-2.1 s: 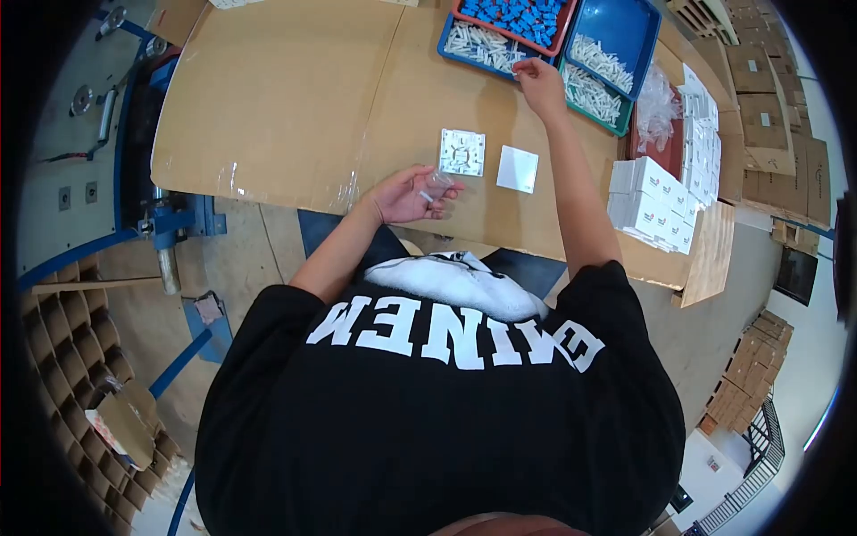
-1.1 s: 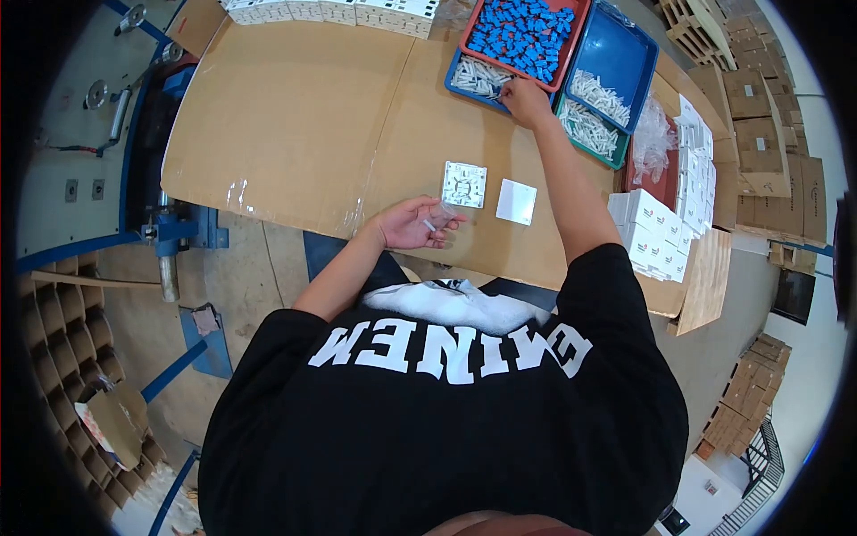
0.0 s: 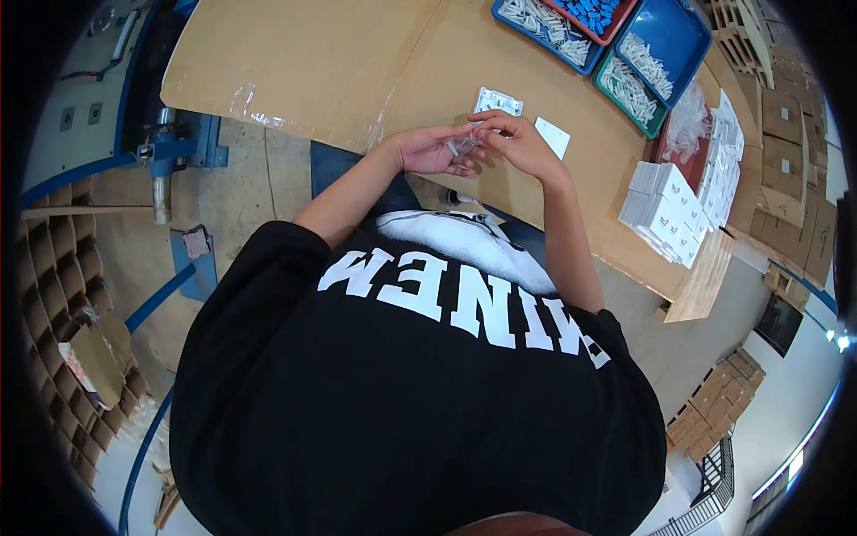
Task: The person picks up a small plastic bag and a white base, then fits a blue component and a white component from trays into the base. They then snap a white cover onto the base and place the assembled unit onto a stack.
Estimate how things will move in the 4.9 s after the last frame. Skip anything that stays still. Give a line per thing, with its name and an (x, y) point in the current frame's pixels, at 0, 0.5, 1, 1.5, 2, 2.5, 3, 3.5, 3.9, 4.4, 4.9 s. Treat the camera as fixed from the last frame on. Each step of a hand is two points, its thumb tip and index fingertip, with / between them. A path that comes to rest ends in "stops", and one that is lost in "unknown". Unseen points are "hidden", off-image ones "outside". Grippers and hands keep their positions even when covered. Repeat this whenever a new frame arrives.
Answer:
small clear plastic bag: (463, 146) (458, 144) (492, 120) (491, 120) (487, 120) (489, 119) (493, 118) (501, 116) (510, 115) (484, 159) (491, 156)
left hand: (465, 125)/(480, 142) (465, 120)/(488, 131) (482, 116)/(487, 110) (480, 118)/(483, 117) (481, 118)/(482, 115) (481, 115)/(484, 119) (488, 113)/(488, 112) (507, 130)/(509, 87) (518, 129)/(522, 103) (489, 146)/(498, 167) (496, 141)/(504, 167)
right hand: (482, 135)/(474, 135) (473, 141)/(468, 139) (512, 117)/(506, 113) (498, 130)/(500, 119) (496, 129)/(499, 123) (497, 129)/(500, 123) (500, 117)/(501, 116) (516, 117)/(507, 113) (531, 123)/(521, 114) (638, 109)/(636, 108) (643, 65)/(639, 61)

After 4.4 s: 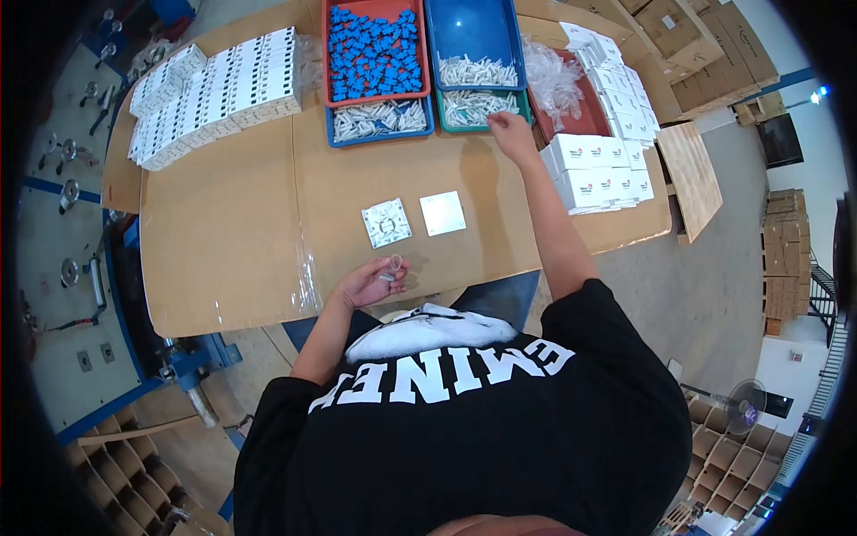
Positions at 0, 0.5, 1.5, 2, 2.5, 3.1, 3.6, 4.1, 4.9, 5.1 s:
small white pin: hidden hidden (409, 211) (389, 250) hidden hidden hidden hidden hidden hidden
small white pin: hidden hidden hidden hidden hidden hidden hidden (475, 125) (385, 250) hidden
left hand: (387, 257)/(406, 266) (388, 251)/(409, 264) (381, 241)/(410, 258) stops
right hand: (488, 122)/(489, 120) (470, 78)/(466, 77) (416, 211)/(413, 209) (397, 251)/(396, 249) (385, 253)/(388, 264) (471, 112)/(469, 108) (462, 109)/(465, 106) (474, 128)/(478, 125) (391, 251)/(390, 252) (385, 248)/(389, 255)

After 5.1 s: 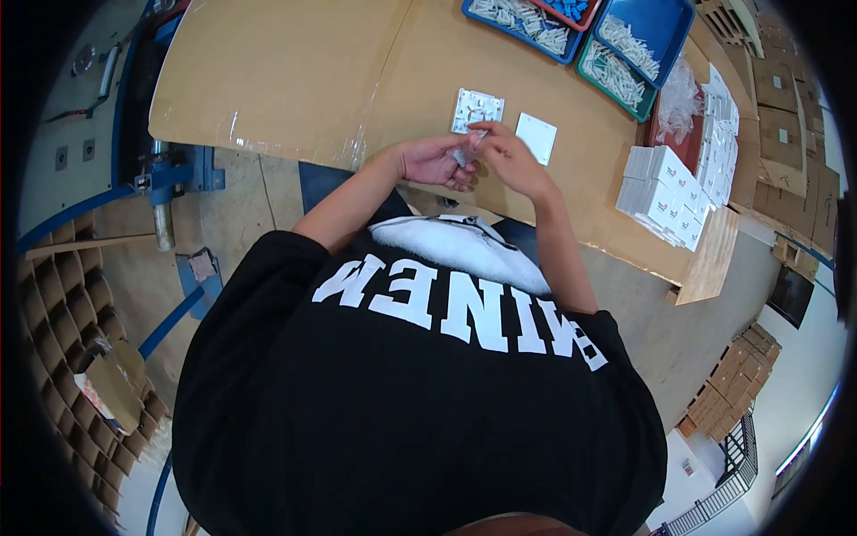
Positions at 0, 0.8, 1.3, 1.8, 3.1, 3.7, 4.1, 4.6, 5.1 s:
small clear plastic bag: (465, 153) (468, 151) (491, 117) (493, 133) (515, 116) (513, 120) (512, 119) (508, 116) (506, 110)
small white pin: hidden hidden (524, 96) (506, 117) hidden hidden hidden hidden hidden
left hand: (471, 133)/(479, 159) (475, 129)/(492, 159) (483, 90)/(526, 124) (488, 101)/(516, 134) (508, 102)/(508, 96) (513, 108)/(509, 101) (512, 105)/(507, 99) (506, 105)/(498, 97) (502, 97)/(499, 87)
right hand: (477, 139)/(473, 149) (530, 20)/(527, 17) (541, 99)/(548, 90) (517, 130)/(519, 120) (536, 122)/(534, 114) (541, 126)/(540, 120) (541, 122)/(534, 114) (533, 118)/(525, 113) (533, 117)/(526, 109)

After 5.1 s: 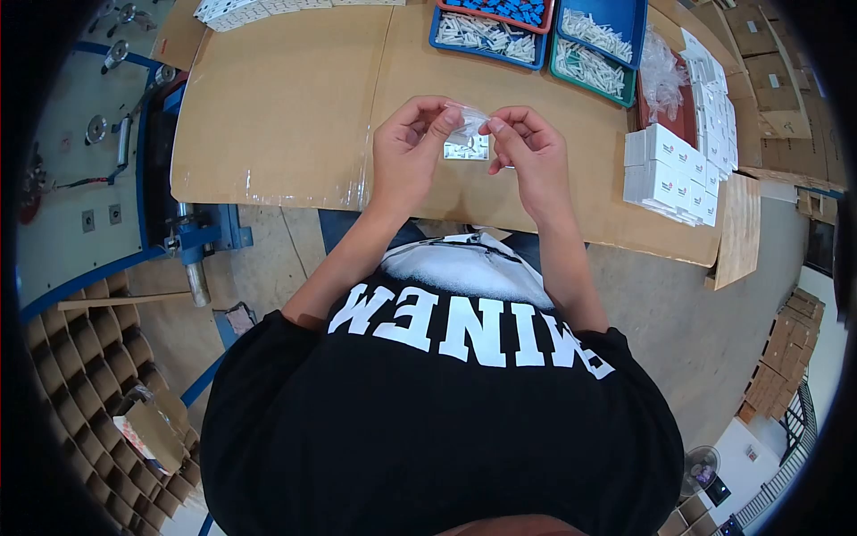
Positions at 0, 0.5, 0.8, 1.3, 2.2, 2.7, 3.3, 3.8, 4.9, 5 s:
small clear plastic bag: (467, 125) (469, 123) (472, 127) (468, 125) (466, 130) (466, 128) (464, 131) (468, 137) (480, 138) (475, 137)
left hand: (457, 113)/(456, 105) (456, 113)/(461, 109) (455, 114)/(456, 106) (461, 117)/(461, 111) (461, 122)/(462, 114) (462, 124)/(461, 115) (463, 125)/(465, 119) (464, 129)/(469, 128) (463, 135)/(466, 123) (457, 129)/(460, 118)
right hand: (494, 124)/(488, 119) (492, 122)/(491, 120) (493, 124)/(492, 121) (481, 124)/(482, 119) (478, 130)/(478, 122) (480, 129)/(479, 124) (478, 130)/(477, 126) (483, 130)/(478, 132) (488, 151)/(490, 130) (487, 148)/(490, 126)

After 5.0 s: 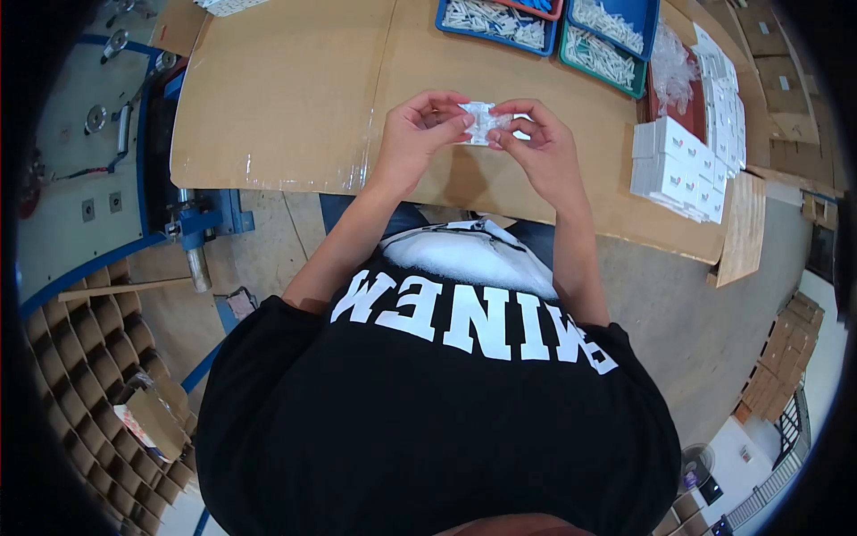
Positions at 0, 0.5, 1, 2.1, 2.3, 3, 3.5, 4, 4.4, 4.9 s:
left hand: (463, 113)/(466, 102) (468, 115)/(469, 110) (474, 130)/(478, 106) (474, 133)/(471, 102) (474, 139)/(475, 114) (466, 130)/(465, 122) (466, 149)/(463, 132) (464, 146)/(461, 127) (461, 143)/(456, 100) (463, 140)/(453, 91)
right hand: (494, 134)/(498, 112) (500, 127)/(501, 104) (496, 130)/(494, 110) (486, 139)/(481, 110) (491, 142)/(487, 116) (489, 126)/(488, 122) (487, 128)/(486, 122) (491, 131)/(486, 129) (493, 130)/(487, 127) outside

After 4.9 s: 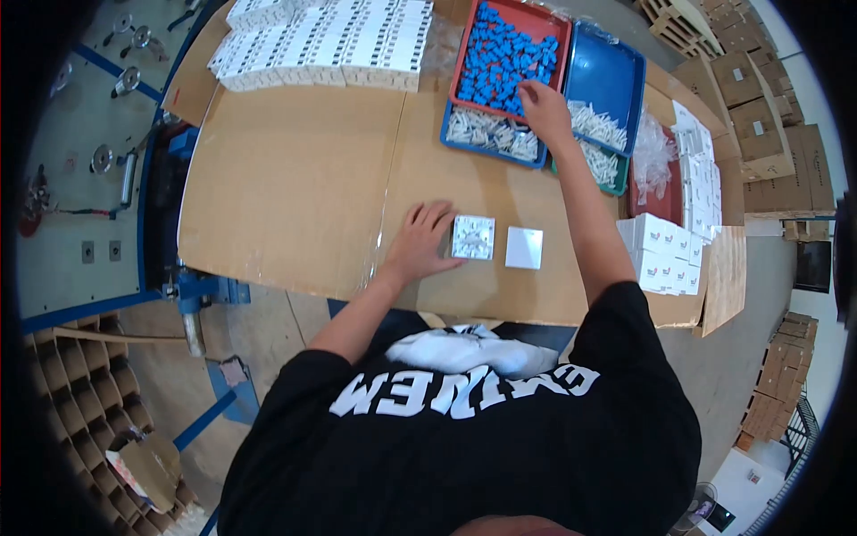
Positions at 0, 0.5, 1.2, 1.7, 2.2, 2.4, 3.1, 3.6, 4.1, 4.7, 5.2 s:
small clear plastic bag: (473, 239) (473, 239) (473, 239) (473, 239) (473, 239) (473, 239) (473, 239) (473, 239) (446, 224) (438, 239) (443, 241)
white square base: (473, 237) (473, 237) (473, 237) (473, 237) (473, 237) (473, 237) (473, 237) (472, 232) (444, 227) (440, 242) (445, 245)
white square cover: (524, 248) (524, 248) (524, 248) (524, 248) (524, 248) (524, 248) (524, 248) (521, 253) (539, 265) (549, 266) (555, 263)
small blue component: hidden hidden (553, 71) (500, 198) (461, 220) (459, 220) (461, 218) (457, 223) (441, 215) (459, 235) (465, 239)
left hand: (464, 261)/(455, 214) (465, 255)/(453, 210) (463, 258)/(454, 214) (461, 257)/(452, 215) (459, 257)/(451, 214) (460, 255)/(451, 213) (461, 258)/(450, 212) (462, 258)/(453, 216) (433, 228)/(438, 204) (422, 229)/(460, 218) (426, 230)/(461, 221)
right hand: (521, 91)/(523, 87) (510, 29)/(520, 27) (560, 83)/(568, 79) (496, 203)/(500, 191) (463, 225)/(465, 215) (460, 225)/(461, 216) (460, 219)/(465, 207) (526, 262)/(547, 262) (554, 251)/(552, 243) (558, 258)/(552, 246) (562, 262)/(558, 249)

